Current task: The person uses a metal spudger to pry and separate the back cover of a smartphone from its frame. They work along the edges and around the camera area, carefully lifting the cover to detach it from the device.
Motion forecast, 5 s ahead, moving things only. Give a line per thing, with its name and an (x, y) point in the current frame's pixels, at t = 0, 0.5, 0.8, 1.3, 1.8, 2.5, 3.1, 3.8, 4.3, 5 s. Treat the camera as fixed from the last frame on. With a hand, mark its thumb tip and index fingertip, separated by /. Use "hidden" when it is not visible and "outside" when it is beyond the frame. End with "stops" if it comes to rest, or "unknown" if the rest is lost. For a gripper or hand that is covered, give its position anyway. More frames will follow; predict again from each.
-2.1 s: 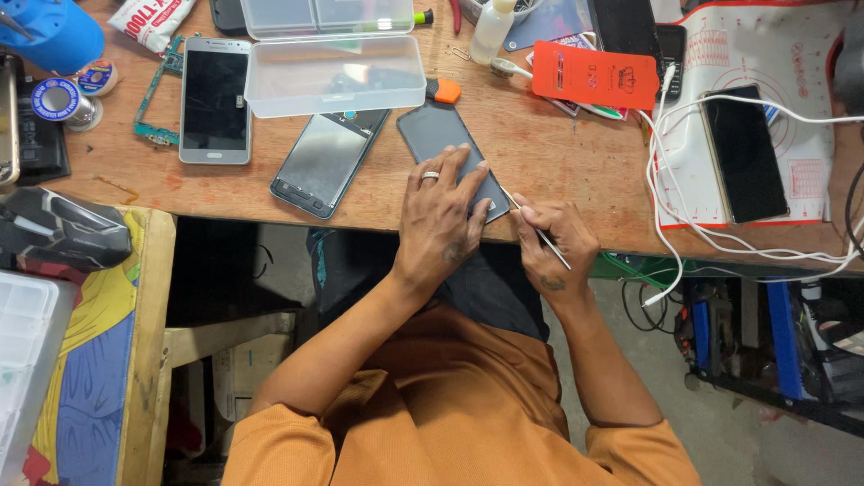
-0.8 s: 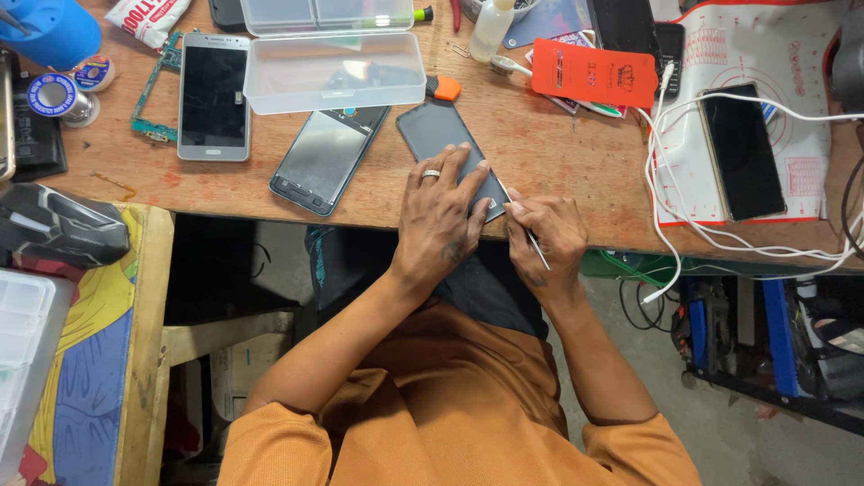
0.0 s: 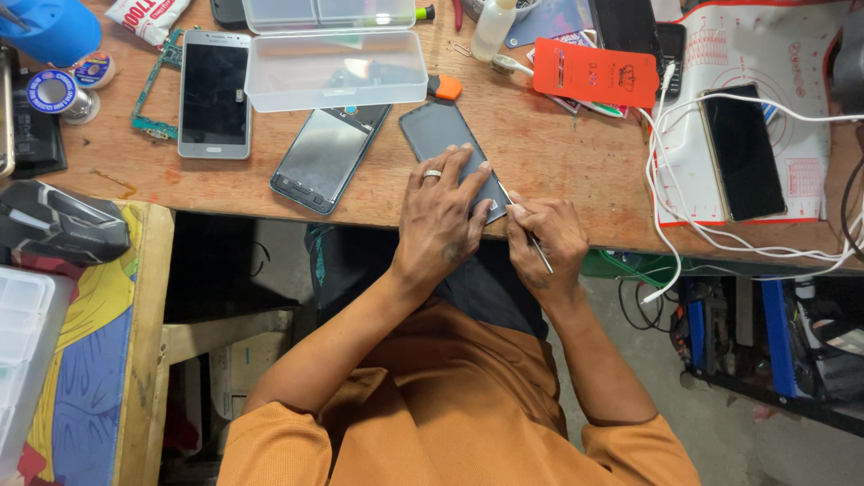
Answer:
thin metal pry tool: (527, 227) (522, 231) (526, 222) (524, 227) (521, 220) (571, 219) (547, 228) (538, 235) (555, 224) (555, 225)
left hand: (487, 204)/(486, 164) (488, 203)/(486, 165) (489, 203)/(487, 164) (488, 203)/(487, 165) (489, 205)/(488, 165) (499, 209)/(509, 200) (493, 238)/(492, 222) (501, 209)/(486, 162) (496, 202)/(504, 177) (486, 199)/(501, 181)
right hand: (509, 210)/(517, 214) (503, 213)/(510, 214) (509, 208)/(520, 213) (508, 212)/(516, 218) (508, 206)/(516, 213) (554, 211)/(567, 211) (526, 218)/(538, 215) (517, 215)/(532, 224) (536, 211)/(545, 210) (536, 209)/(546, 211)

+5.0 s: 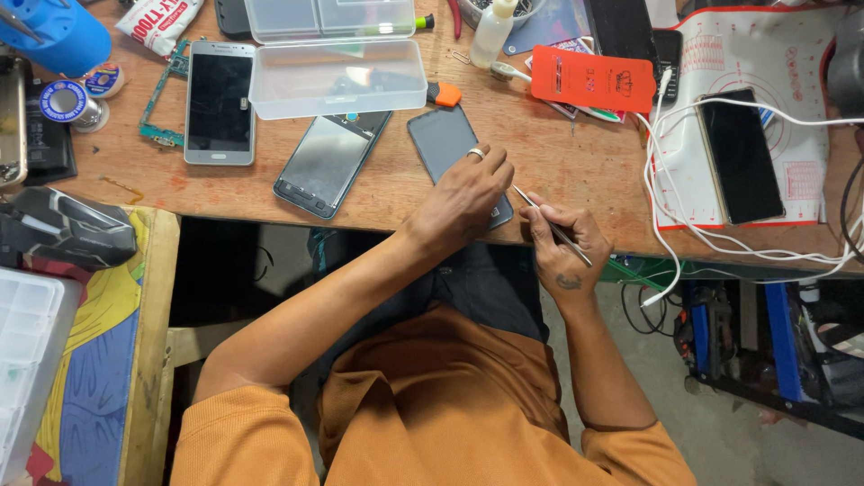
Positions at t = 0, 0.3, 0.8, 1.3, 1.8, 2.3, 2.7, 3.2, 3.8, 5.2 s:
thin metal pry tool: (552, 225) (552, 225) (543, 229) (539, 227) (537, 226) (532, 226) (526, 219) (535, 225) (527, 216) (538, 217)
left hand: (484, 200)/(499, 183) (485, 199)/(497, 182) (487, 195)/(496, 179) (488, 191)/(495, 174) (484, 190)/(496, 169) (467, 204)/(483, 165) stops
right hand: (533, 210)/(543, 212) (533, 210)/(542, 211) (523, 213)/(537, 213) (519, 211)/(532, 212) (520, 210)/(531, 211) (513, 212)/(526, 217) (507, 203)/(519, 207) (515, 209)/(526, 213) (507, 201)/(520, 206) (514, 201)/(529, 205)

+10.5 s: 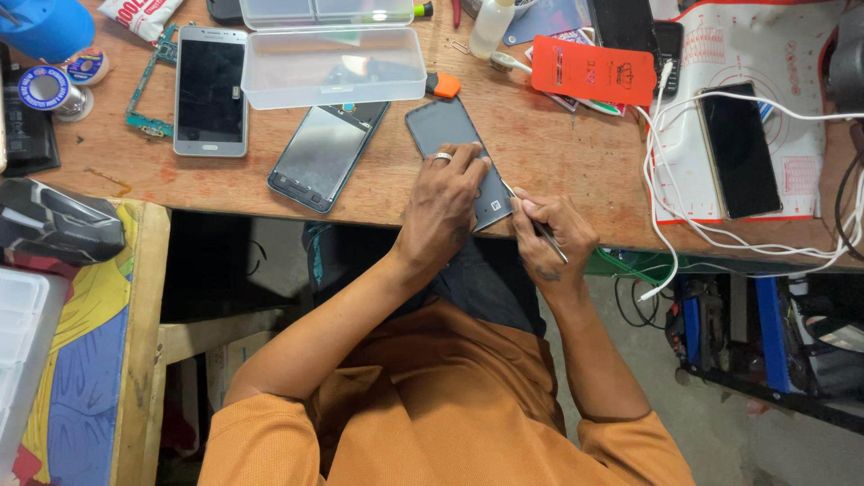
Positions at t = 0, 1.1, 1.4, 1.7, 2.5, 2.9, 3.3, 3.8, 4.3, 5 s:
thin metal pry tool: (535, 221) (597, 217) (544, 215) (534, 219) (536, 212) (531, 206) (545, 206) (539, 208) (539, 205) (533, 202)
left hand: (468, 191)/(485, 157) (494, 191)/(484, 193) (522, 280)/(498, 260) (484, 182)/(482, 143) (475, 179)/(480, 152) (474, 184)/(480, 151) stops
right hand: (515, 199)/(530, 212) (580, 208)/(592, 208) (524, 204)/(535, 203) (514, 202)/(528, 204) (514, 195)/(526, 199) (510, 188)/(523, 192) (524, 188)/(532, 192) (516, 191)/(529, 196) (516, 190)/(525, 192) (508, 185)/(522, 188)

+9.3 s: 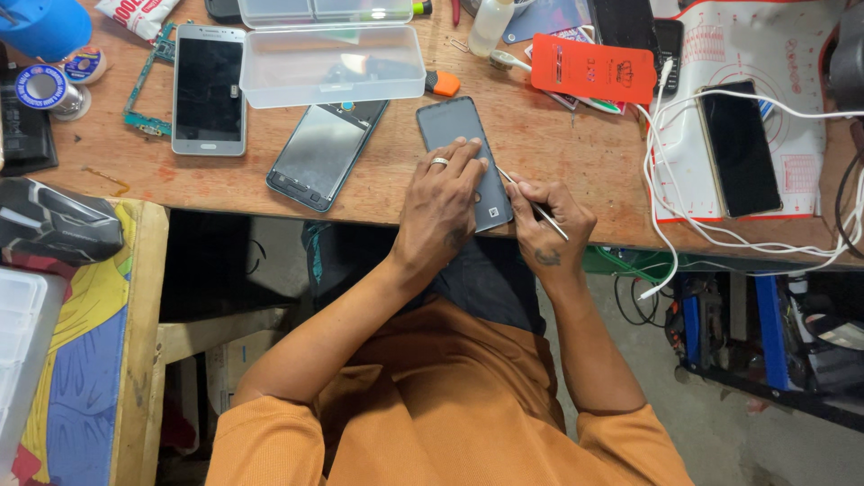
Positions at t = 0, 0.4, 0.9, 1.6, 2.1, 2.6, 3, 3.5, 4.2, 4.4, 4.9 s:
thin metal pry tool: (533, 204) (525, 204) (530, 206) (524, 197) (537, 192) (524, 197) (525, 191) (524, 198) (550, 193) (562, 200) (576, 196)
left hand: (469, 194)/(481, 161) (471, 192)/(481, 159) (471, 193)/(481, 160) (469, 194)/(481, 161) (470, 190)/(481, 160) (468, 194)/(482, 161) (468, 190)/(482, 161) (470, 194)/(482, 161) (483, 171)/(485, 142) (501, 176)/(498, 174) (485, 178)/(450, 194)
right hand: (511, 186)/(523, 189) (508, 186)/(519, 187) (509, 188)/(521, 191) (502, 181)/(516, 183) (515, 177)/(522, 181) (505, 180)/(517, 180) (503, 178)/(517, 173) (505, 181)/(517, 182) (528, 178)/(538, 182) (540, 183)/(548, 189) (566, 189)/(566, 187)

